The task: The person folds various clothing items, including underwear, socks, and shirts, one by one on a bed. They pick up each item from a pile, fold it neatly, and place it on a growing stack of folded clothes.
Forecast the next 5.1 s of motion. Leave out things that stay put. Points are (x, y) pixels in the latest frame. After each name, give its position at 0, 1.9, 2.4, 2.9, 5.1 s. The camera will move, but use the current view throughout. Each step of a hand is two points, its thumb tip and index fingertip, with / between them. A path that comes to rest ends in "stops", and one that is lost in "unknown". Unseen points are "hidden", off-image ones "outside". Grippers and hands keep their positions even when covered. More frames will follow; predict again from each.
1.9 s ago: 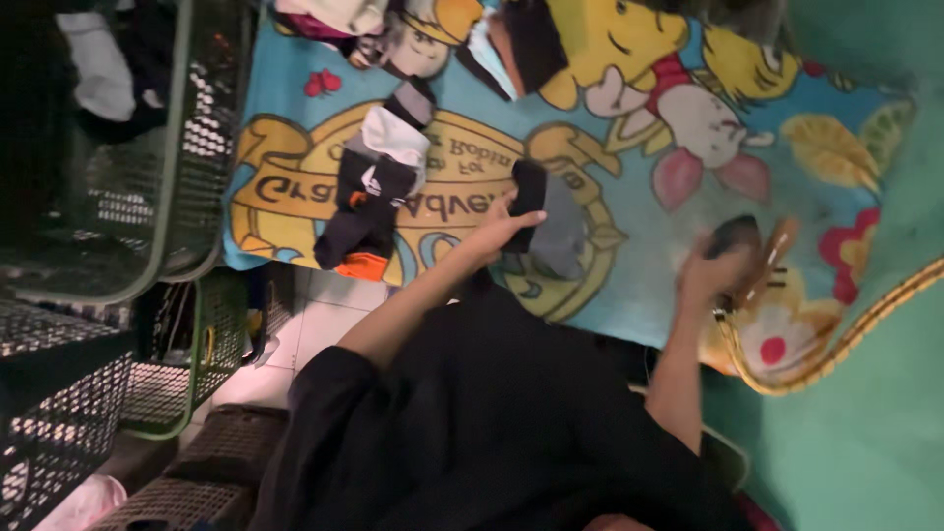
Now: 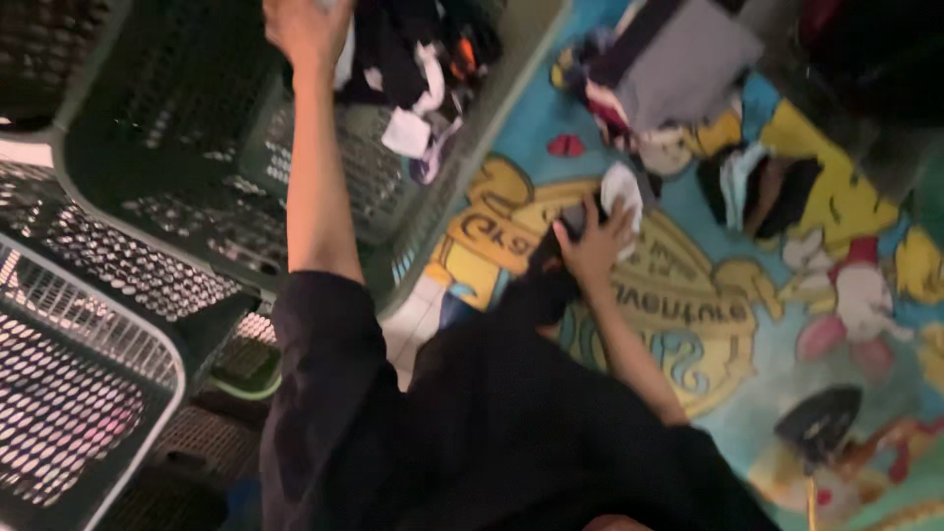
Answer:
purple underwear with white trim: (435, 152) (435, 152) (435, 152) (458, 159) (816, 289)
black and orange sock: (465, 52) (666, 256) (633, 260) stops
bunch of dark socks: hidden hidden (495, 53) (491, 87) (490, 18)
left hand: (347, 5)/outside (602, 243)/(591, 192) (460, 33)/(405, 12) (489, 135)/(509, 79) outside
right hand: (556, 225)/(590, 197) (604, 235)/(627, 199) (625, 250)/(631, 236) (631, 249)/(631, 237) (890, 350)/(896, 340)

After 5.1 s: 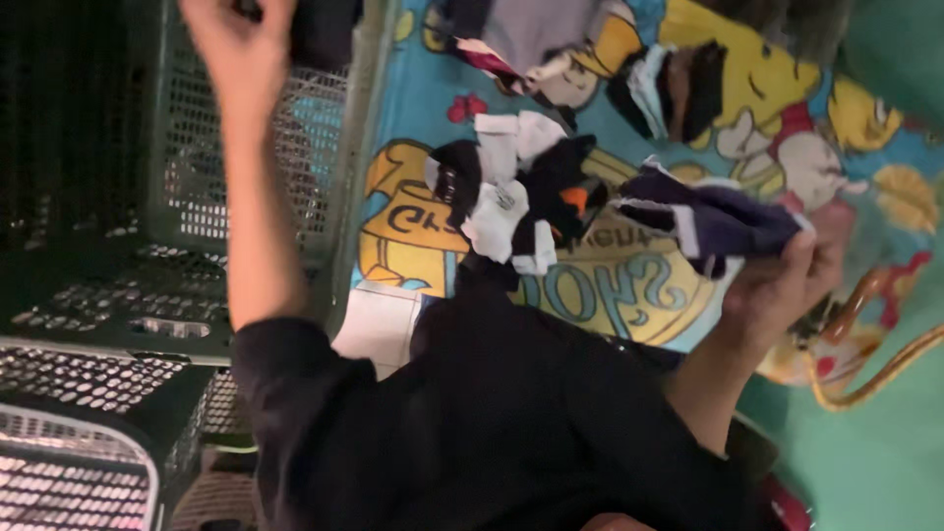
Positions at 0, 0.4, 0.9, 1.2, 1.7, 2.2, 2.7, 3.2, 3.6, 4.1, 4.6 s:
purple underwear with white trim: (715, 218) (764, 326) outside (932, 409) (765, 280) (850, 355) (850, 348) (891, 485) outside (913, 378) (892, 309)
bunch of dark socks: (313, 30) (470, 184) (605, 156) stops
left hand: outside (510, 232)/(499, 199) (830, 282)/(811, 271) (801, 255)/(774, 257) (658, 288)/(663, 264) (729, 290)/(732, 282) (654, 241)/(653, 231) (853, 422)/(836, 387) (896, 324)/(852, 311) (780, 318)/(759, 294) (770, 249)/(777, 242)
right hand: (805, 240)/(809, 227) (785, 286)/(780, 261) (917, 392)/(896, 380) (898, 373)/(873, 356) (725, 275)/(750, 262) (831, 303)/(805, 301) (849, 404)/(853, 397) (861, 444)/(843, 410) outside (910, 403)/(917, 392) (893, 324)/(910, 326)

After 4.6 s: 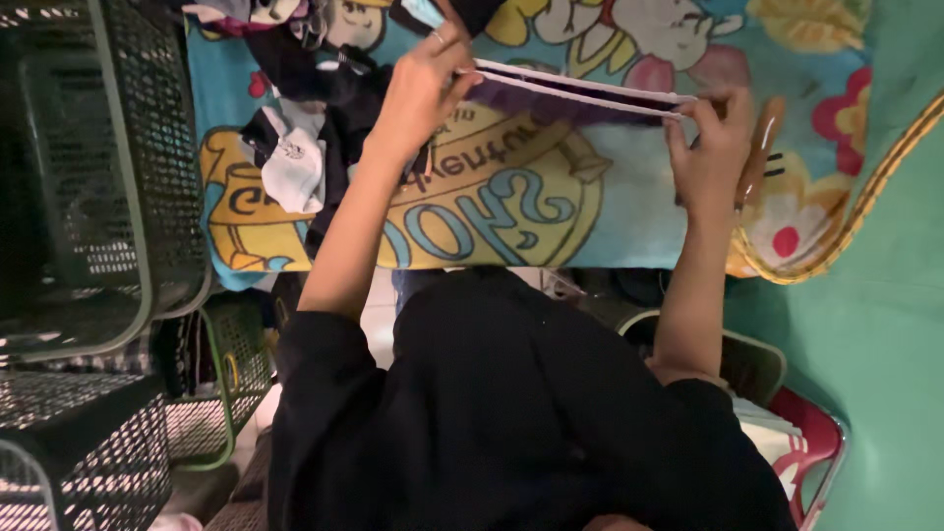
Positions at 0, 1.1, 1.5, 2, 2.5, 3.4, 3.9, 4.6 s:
purple underwear with white trim: (572, 96) (523, 138) (601, 102) (538, 163) (557, 148) (499, 50) (453, 60) (453, 60)
black sock with white logo: hidden hidden hidden hidden hidden (232, 110) (136, 155) (16, 231)
left hand: (471, 87)/(460, 75) (544, 126)/(547, 90) (558, 99)/(576, 56) (504, 187)/(508, 169) (524, 134)/(509, 113) (304, 233)/(282, 216) (155, 190)/(80, 145) outside
right hand: (670, 127)/(683, 121) (550, 177)/(543, 185) (622, 140)/(630, 126) (561, 209)/(564, 197) (539, 178)/(543, 129) (452, 69)/(486, 40) (158, 150)/(172, 144) (25, 319)/(7, 266)

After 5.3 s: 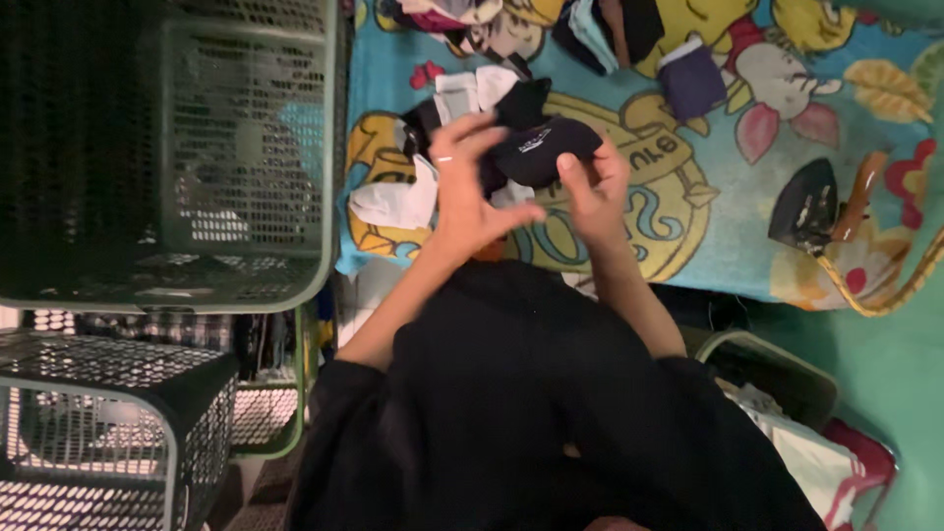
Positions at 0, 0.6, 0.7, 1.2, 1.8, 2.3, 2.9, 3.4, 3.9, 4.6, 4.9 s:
black sock with white logo: (541, 150) (685, 167) (699, 167) (676, 188) stops
black sock with grey heel and toe: (423, 121) (423, 121) (423, 121) (455, 94) (489, 105) (571, 115) (587, 142) (556, 125) (538, 137) (576, 148) (606, 166)
left hand: (536, 183)/(492, 134) (681, 141)/(678, 116) (690, 137)/(671, 110) (487, 65)/(483, 59) (419, 85)/(439, 66) (522, 88)/(519, 87) (612, 129)/(614, 130) (567, 144)/(568, 117) (546, 120)/(545, 104) (593, 129)/(606, 110) (628, 170)/(637, 140)
right hand: (564, 158)/(562, 134) (711, 228)/(706, 210) (726, 212)/(721, 201) (653, 159)/(650, 143) (584, 88)/(589, 63) (621, 100)/(628, 83) (641, 134)/(637, 138) (597, 129)/(615, 118) (563, 139)/(570, 129) (645, 118)/(631, 120) (685, 84)/(671, 115)

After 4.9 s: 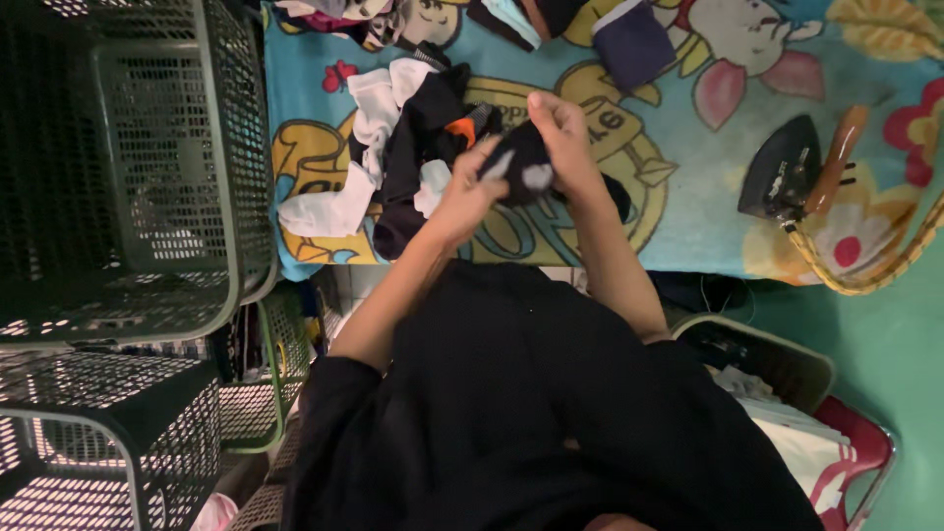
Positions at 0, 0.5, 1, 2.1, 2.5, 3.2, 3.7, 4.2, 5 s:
black sock with grey heel and toe: (519, 164) (533, 154) (539, 123) (690, 147) (635, 153) stops
black and orange sock: (466, 131) (466, 131) (466, 131) (466, 131) (473, 129) (400, 127) (466, 149) (467, 160) (415, 80)
left hand: (502, 184)/(505, 151) (530, 198)/(540, 166) (447, 111)/(448, 109) (645, 121)/(633, 97) (469, 121)/(466, 112) (344, 126)/(343, 115) (421, 168)/(415, 144) (436, 168)/(413, 157) unknown
right hand: (529, 94)/(528, 124) (598, 89)/(553, 105) (662, 93)/(644, 112) (724, 132)/(739, 123) (638, 126)/(662, 102) (442, 158)/(449, 142) (432, 141)/(445, 118) (444, 157)/(452, 155) (376, 83)/(376, 58)

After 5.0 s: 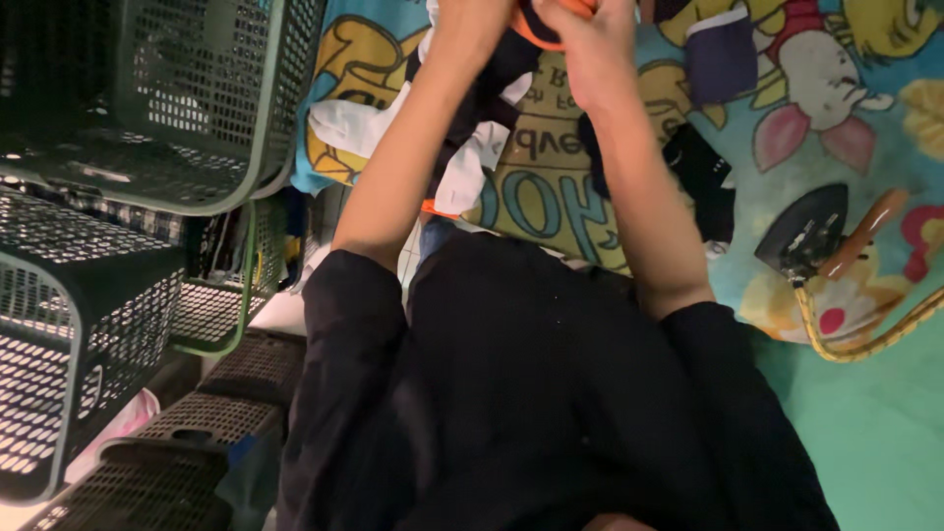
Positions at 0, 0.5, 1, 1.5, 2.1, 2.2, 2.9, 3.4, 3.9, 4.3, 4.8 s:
black and orange sock: (546, 21) (518, 11) (490, 9) (461, 8) (472, 3) (480, 7) (465, 0) (522, 33) (596, 133) (588, 45) (676, 67)
right hand: (559, 12)/outside (515, 11)/outside unknown

